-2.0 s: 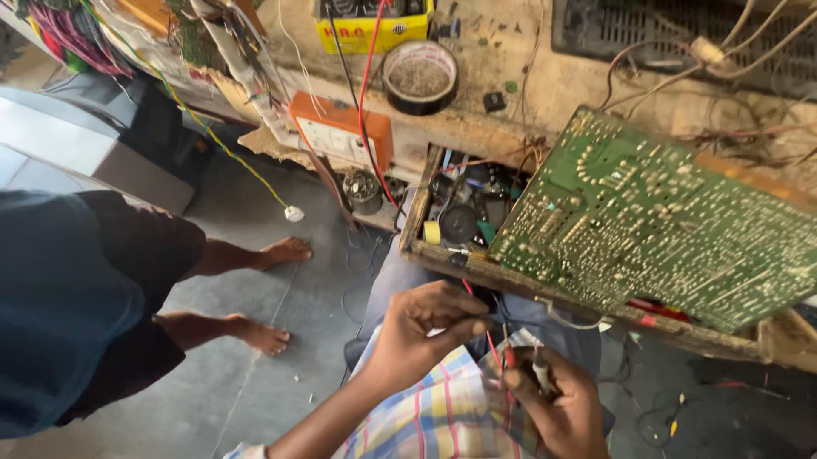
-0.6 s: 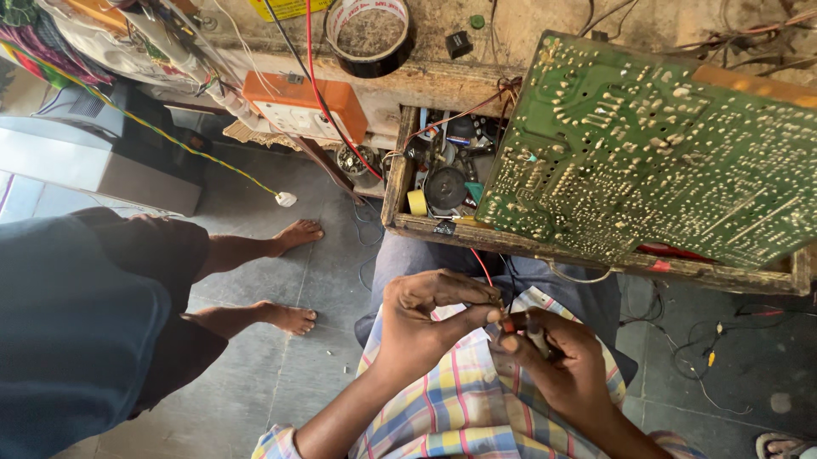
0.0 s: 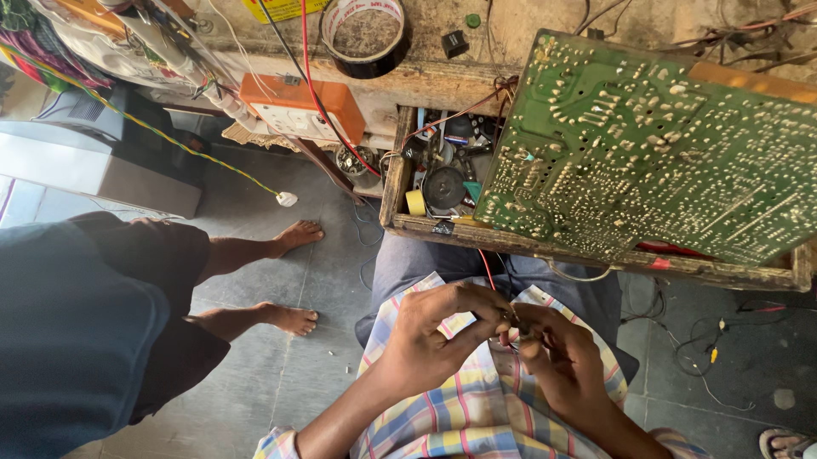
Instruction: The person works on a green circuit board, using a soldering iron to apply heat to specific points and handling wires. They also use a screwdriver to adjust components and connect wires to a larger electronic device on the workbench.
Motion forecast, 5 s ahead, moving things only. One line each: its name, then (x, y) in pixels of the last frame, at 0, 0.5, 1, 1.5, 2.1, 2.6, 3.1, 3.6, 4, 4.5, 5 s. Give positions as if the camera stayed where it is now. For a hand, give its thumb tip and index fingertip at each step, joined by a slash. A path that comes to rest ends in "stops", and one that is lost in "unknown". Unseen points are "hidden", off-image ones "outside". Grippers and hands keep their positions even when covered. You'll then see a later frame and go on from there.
red multimeter probe: (506, 339) hidden hidden hidden hidden hidden hidden hidden (524, 354) hidden hidden
black multimeter probe: (536, 342) (535, 338) hidden hidden (548, 326) (542, 343) (542, 338) (543, 333) (543, 329) hidden hidden
left hand: (497, 325)/(488, 318) (505, 329)/(482, 328) (506, 326)/(486, 328) (497, 341)/(473, 340) (501, 336)/(496, 324) (510, 332)/(503, 328) (508, 338)/(497, 335) (499, 337)/(491, 330) (497, 328)/(491, 316) (498, 330)/(490, 321) (500, 336)/(489, 330)
right hand: (526, 345)/(514, 313) (518, 335)/(515, 314) (531, 321)/(529, 300) (526, 303)/(525, 285) (536, 333)/(549, 312) (519, 337)/(529, 323) (527, 335)/(534, 314) (527, 328)/(535, 310) (523, 332)/(532, 309) (518, 332)/(519, 318) (516, 331)/(515, 318)

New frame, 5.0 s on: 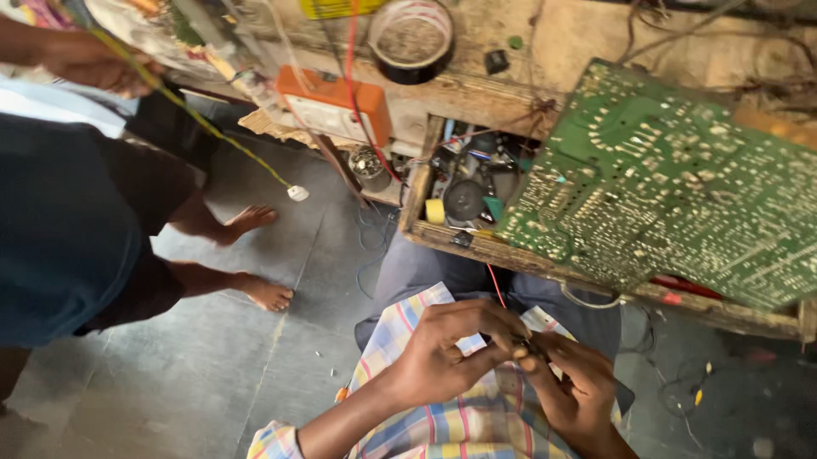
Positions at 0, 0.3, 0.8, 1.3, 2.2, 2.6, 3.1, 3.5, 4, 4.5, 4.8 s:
left hand: (516, 352)/(507, 345) (508, 354)/(501, 348) (507, 356)/(507, 344) (510, 350)/(509, 338) (513, 360)/(508, 356) (505, 364)/(495, 362) (501, 364)/(491, 356) (502, 368)/(502, 362) (505, 371)/(501, 372) (504, 364)/(494, 366) (507, 365)/(494, 365)
right hand: (525, 351)/(525, 338) (520, 351)/(526, 341) (516, 350)/(527, 337) (511, 355)/(520, 337) (520, 352)/(524, 329) (514, 350)/(513, 321) (515, 338)/(518, 326) (516, 346)/(517, 338) (510, 354)/(514, 343) (517, 346)/(520, 336) (514, 346)/(517, 333)

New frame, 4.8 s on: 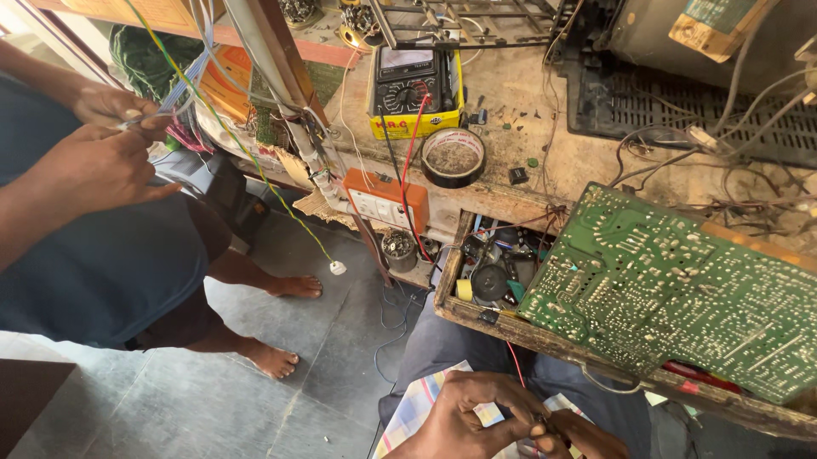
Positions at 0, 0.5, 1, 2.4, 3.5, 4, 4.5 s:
left hand: (538, 427)/(526, 425) (535, 410)/(532, 401) (535, 412)/(531, 407) (542, 413)/(533, 404) (536, 411)/(522, 407) (522, 398)/(514, 410) (519, 392)/(515, 407)
right hand: (542, 430)/(545, 418) (546, 422)/(553, 412) (547, 426)/(553, 412) (551, 435)/(558, 419) (562, 414)/(565, 399) (555, 406)/(554, 393) unknown

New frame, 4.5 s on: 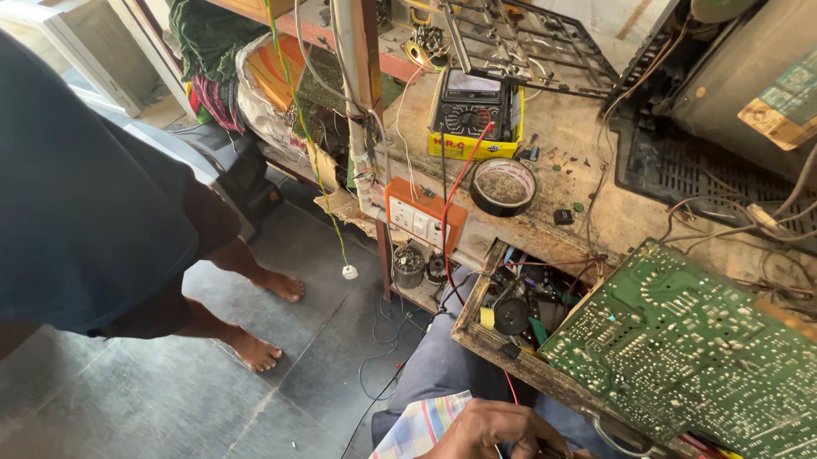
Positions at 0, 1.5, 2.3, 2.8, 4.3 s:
left hand: (535, 439)/(527, 453) (532, 432)/(513, 440) (537, 453)/(544, 442) (529, 441)/(534, 429) outside/(550, 451)

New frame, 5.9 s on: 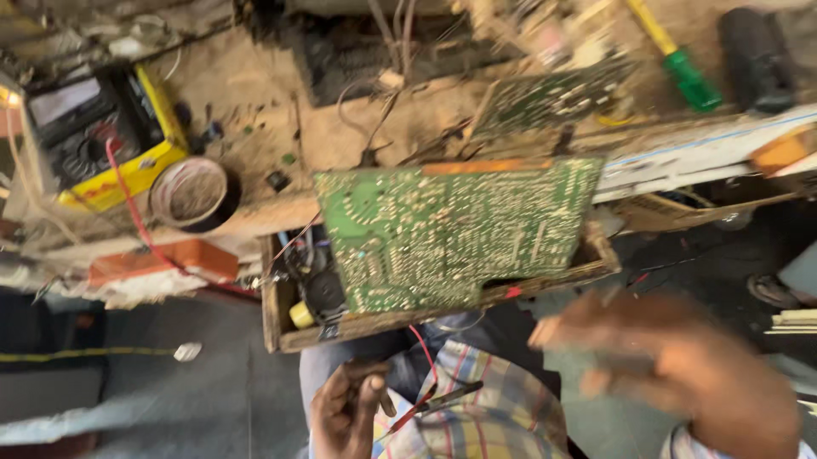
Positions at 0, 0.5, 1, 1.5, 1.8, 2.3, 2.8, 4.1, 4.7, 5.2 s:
small black electronic component: (384, 380) (384, 368) (380, 367) (385, 357) (385, 357) (388, 355) (391, 356) (396, 352) (361, 355) (336, 349)
small yellow flux tin: (615, 112) (602, 181) (583, 279) (399, 373) (389, 371) (390, 368) (390, 366) (397, 359) (684, 132) hidden
left hand: (378, 377)/(384, 370) (384, 378)/(373, 366) (380, 377)/(371, 363) (380, 366)/(379, 346) (380, 363)/(381, 343) (383, 362)/(386, 341) (383, 363)/(387, 342) (382, 366)/(384, 346) (355, 365)/(350, 347) (332, 363)/(329, 349)
right hand: (585, 378)/(550, 330) (607, 114)/(627, 95) (586, 301)/(614, 247) (427, 392)/(423, 328) (420, 389)/(417, 327) (419, 391)/(418, 328) (418, 389)/(418, 327) (413, 390)/(410, 325) (664, 143)/(712, 110) outside

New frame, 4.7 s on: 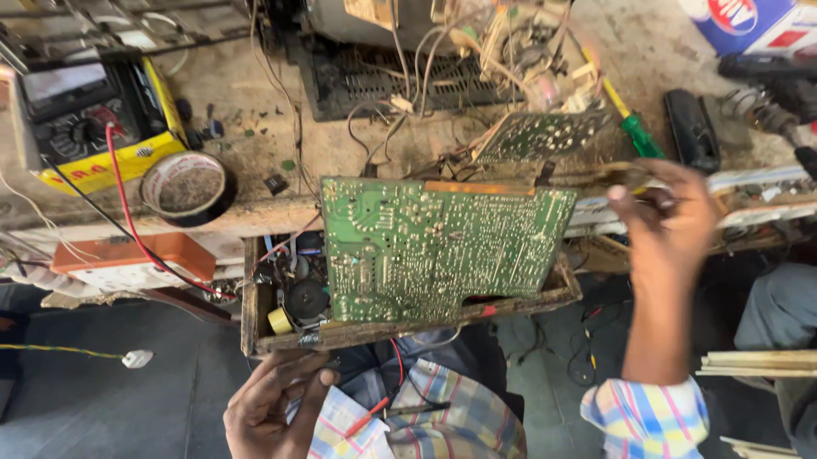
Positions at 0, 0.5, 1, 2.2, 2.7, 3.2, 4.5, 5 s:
small black electronic component: (332, 366) (306, 360) (320, 351) (319, 355) (331, 356) (330, 355) (334, 358) (326, 358)
soldering iron: hidden hidden hidden (446, 329) (446, 329) (447, 329) (446, 327) (465, 327)
left hand: (325, 376)/(321, 357) (301, 374)/(298, 360) (316, 357)/(322, 346) (314, 361)/(320, 351) (326, 360)/(331, 356) (325, 361)/(330, 354) (324, 377)/(333, 353) (320, 367)/(324, 359)
right hand: (607, 189)/(642, 166) (727, 158)/(722, 156) (694, 264)/(682, 260) (476, 313)/(458, 318) (474, 311)/(459, 317) (476, 309)/(458, 315) (475, 307)/(460, 317) (497, 309)/(479, 318)

